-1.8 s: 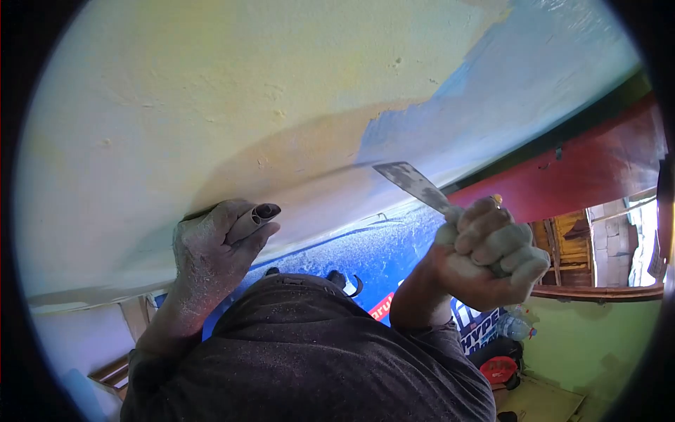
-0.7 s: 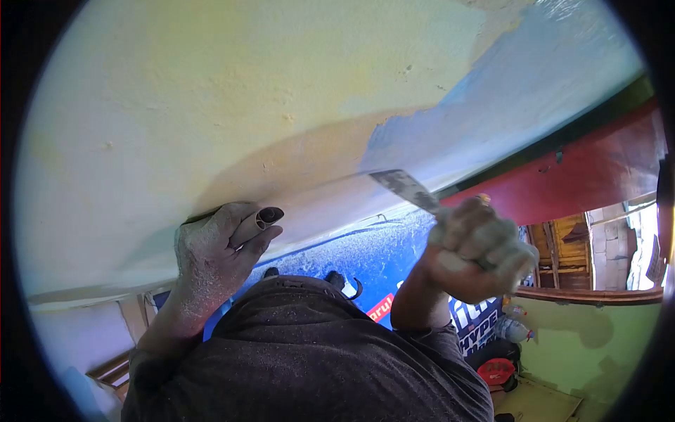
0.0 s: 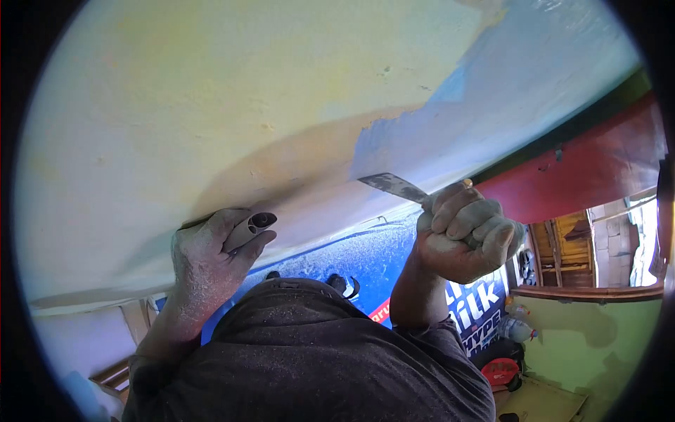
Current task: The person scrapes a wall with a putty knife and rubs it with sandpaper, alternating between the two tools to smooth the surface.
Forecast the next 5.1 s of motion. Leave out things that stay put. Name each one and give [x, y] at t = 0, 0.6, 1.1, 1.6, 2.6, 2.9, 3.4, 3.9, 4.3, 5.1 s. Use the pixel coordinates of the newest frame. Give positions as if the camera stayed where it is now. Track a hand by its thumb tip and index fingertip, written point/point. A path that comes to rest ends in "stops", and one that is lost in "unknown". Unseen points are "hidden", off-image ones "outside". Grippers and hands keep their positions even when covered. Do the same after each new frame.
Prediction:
metal putty knife: [420, 196] [403, 197] [415, 201] [413, 210] [368, 269] [388, 271] [406, 216] [398, 190] [376, 200] [419, 203]
rolled sandpaper sheet: [251, 228] [252, 226] [253, 226] [253, 223] [340, 253] [346, 245] [308, 229] [263, 237] [263, 237] [267, 232]
left hand: [273, 236]/[255, 215] [273, 235]/[256, 215] [269, 235]/[254, 217] [268, 232]/[253, 212] [340, 258]/[331, 243] [346, 247]/[339, 239] [306, 226]/[303, 224] [265, 237]/[254, 228] [265, 233]/[258, 231] [275, 238]/[262, 224]
right hand: [509, 227]/[478, 238] [464, 213]/[454, 217] [502, 250]/[486, 247] [473, 238]/[459, 239] [430, 279]/[417, 265] [402, 276]/[407, 270] [430, 244]/[423, 222] [420, 212]/[414, 189] [400, 217]/[392, 193] [431, 223]/[430, 202]

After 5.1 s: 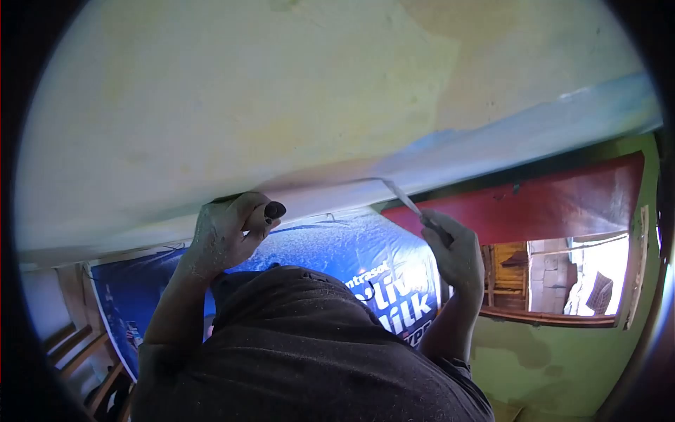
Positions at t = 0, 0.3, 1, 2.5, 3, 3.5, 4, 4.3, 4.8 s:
metal putty knife: [417, 211] [405, 216] [419, 208] [409, 210] [417, 209] [426, 209] [396, 211] [430, 210] [392, 241]
rolled sandpaper sheet: [266, 214] [263, 212] [275, 201] [280, 200] [277, 200] [279, 200] [279, 201] [282, 201] [360, 243]
left hand: [273, 222]/[264, 204] [274, 221]/[266, 203] [294, 211]/[283, 192] [297, 208]/[288, 189] [294, 211]/[285, 190] [295, 211]/[287, 191] [296, 211]/[289, 192] [298, 211]/[292, 191] [355, 238]/[362, 231]
right hand: [426, 230]/[426, 212] [414, 231]/[413, 216] [428, 217]/[424, 204] [421, 221]/[415, 211] [425, 218]/[418, 206] [438, 218]/[432, 205] [411, 221]/[404, 208] [444, 220]/[437, 205] [408, 254]/[401, 238]

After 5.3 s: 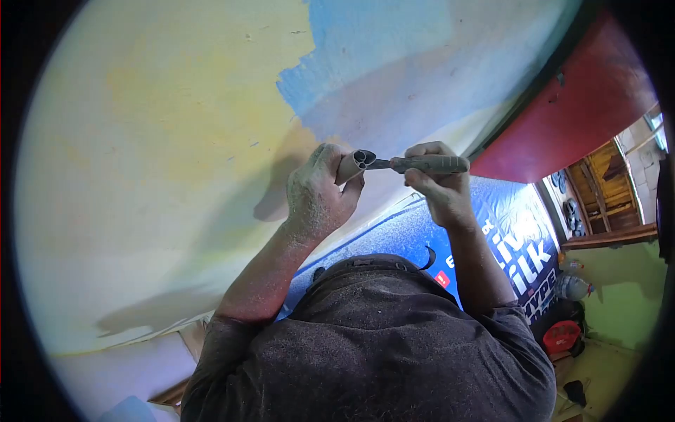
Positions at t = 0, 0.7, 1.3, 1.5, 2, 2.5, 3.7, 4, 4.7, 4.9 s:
metal putty knife: [406, 165] [411, 148] [388, 139] [411, 141] [416, 148] [396, 151] [418, 149] [422, 152] [379, 160] [396, 155]
rolled sandpaper sheet: [354, 165] [241, 187] [245, 187] [249, 189] [250, 188] stops
left hand: [357, 170]/[354, 157] [267, 174]/[250, 172] [266, 181]/[250, 178] [267, 182]/[252, 179] [267, 182]/[252, 179] [267, 180]/[252, 178] [268, 181]/[254, 178] [270, 181]/[255, 178] [272, 179]/[257, 177] [276, 180]/[260, 176]
right hand: [406, 174]/[409, 158] [382, 144]/[382, 138] [366, 138]/[363, 138] [380, 133]/[377, 133] [387, 140]/[387, 141] [380, 142]/[376, 139] [386, 144]/[384, 138] [390, 141]/[388, 139] [362, 159]/[358, 158] [373, 151]/[368, 146]

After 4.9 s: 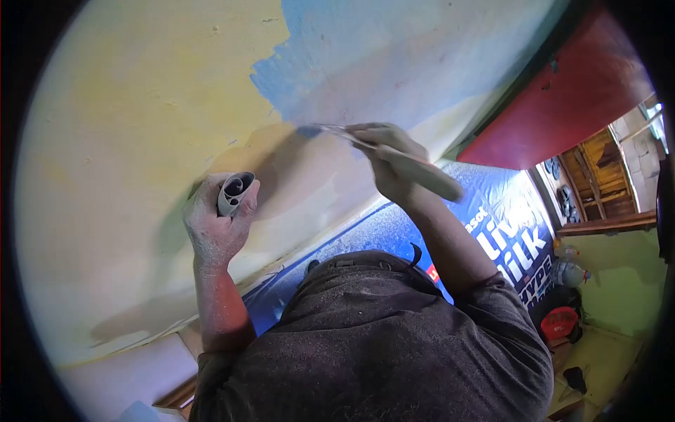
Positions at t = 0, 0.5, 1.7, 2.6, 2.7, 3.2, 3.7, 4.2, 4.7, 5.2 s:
metal putty knife: [384, 152] [406, 145] [389, 143] [360, 157] [375, 158] [366, 154] [380, 139] [369, 213] [357, 206] [380, 176]
rolled sandpaper sheet: [234, 193] [235, 194] [240, 202] [242, 200] [242, 202] [244, 197] [236, 197] [322, 199] [321, 204] [196, 225]
left hand: [256, 185]/[240, 182] [255, 186]/[238, 181] [258, 196]/[243, 192] [257, 197]/[243, 190] [257, 196]/[243, 189] [259, 193]/[246, 188] [251, 194]/[237, 187] [321, 206]/[321, 191] [321, 204]/[318, 187] [212, 212]/[197, 206]
right hand: [359, 148]/[353, 143] [369, 137]/[363, 128] [354, 146]/[345, 141] [356, 160]/[347, 156] [359, 162]/[350, 155] [366, 158]/[360, 153] [357, 148]/[353, 144] [347, 214]/[344, 205] [363, 231]/[363, 202] [394, 198]/[389, 171]

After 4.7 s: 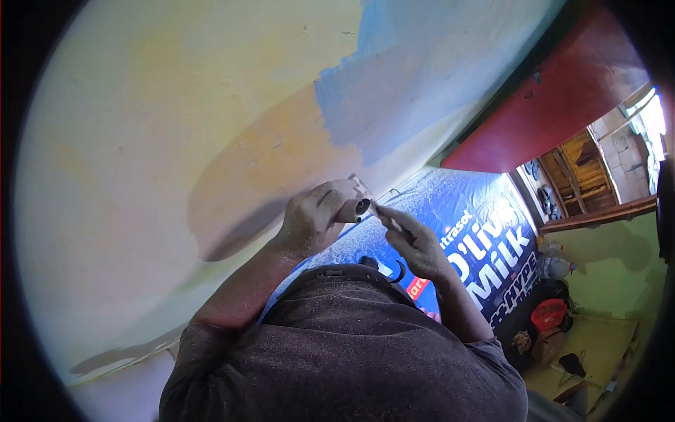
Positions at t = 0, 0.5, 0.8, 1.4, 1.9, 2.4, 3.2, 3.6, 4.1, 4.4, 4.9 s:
metal putty knife: [380, 212] [407, 184] [399, 156] [398, 157] [370, 179] [406, 151] [408, 149] [435, 126] [388, 154] [380, 147] [376, 149]
rolled sandpaper sheet: [353, 210] [231, 235] [220, 234] [224, 230] [225, 229] [226, 230] [226, 230] [227, 228] [343, 244] [360, 226] [337, 228]
left hand: [352, 210]/[352, 195] [249, 221]/[234, 215] [239, 222]/[223, 218] [242, 219]/[227, 217] [242, 219]/[228, 215] [244, 219]/[229, 217] [241, 221]/[229, 218] [246, 215]/[231, 214] [338, 227]/[328, 222] [353, 219]/[342, 202] [339, 218]/[329, 206]
right hand: [387, 234]/[384, 208] [422, 203]/[414, 179] [416, 167]/[411, 153] [413, 166]/[410, 152] [385, 184]/[381, 176] [417, 159]/[415, 148] [415, 157]/[411, 146] [451, 171]/[446, 132] [402, 180]/[408, 149] [394, 187]/[402, 154] [379, 185]/[372, 154]

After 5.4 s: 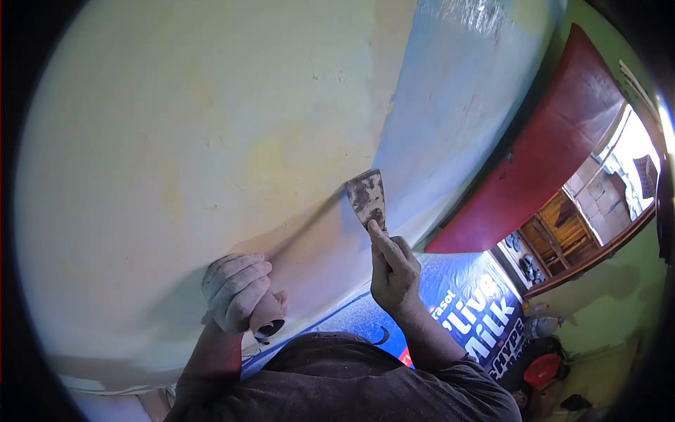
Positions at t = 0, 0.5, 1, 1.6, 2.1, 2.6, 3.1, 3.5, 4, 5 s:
metal putty knife: [374, 217] [374, 219] [375, 214] [390, 223] [411, 251] [413, 257] [410, 261] [409, 258] stops
rolled sandpaper sheet: [267, 318] [270, 310] [291, 281] [351, 220] [375, 195] hidden hidden hidden hidden [427, 133]
left hand: [288, 289]/[267, 283] [289, 281]/[269, 275] [300, 261]/[283, 252] [420, 14]/outside [380, 206]/[388, 178] [430, 103]/[444, 73] [368, 218]/[378, 203] [379, 174]/[391, 158] [404, 111]/[415, 86] [419, 136]/[438, 115]
right hand: [377, 246]/[373, 223] [376, 248]/[372, 224] [378, 241]/[374, 216] [390, 247]/[389, 226] [414, 272]/[413, 255] [415, 276]/[416, 259] [409, 281]/[411, 265] [407, 279]/[408, 265] [401, 268]/[403, 256] [408, 277]/[409, 260]

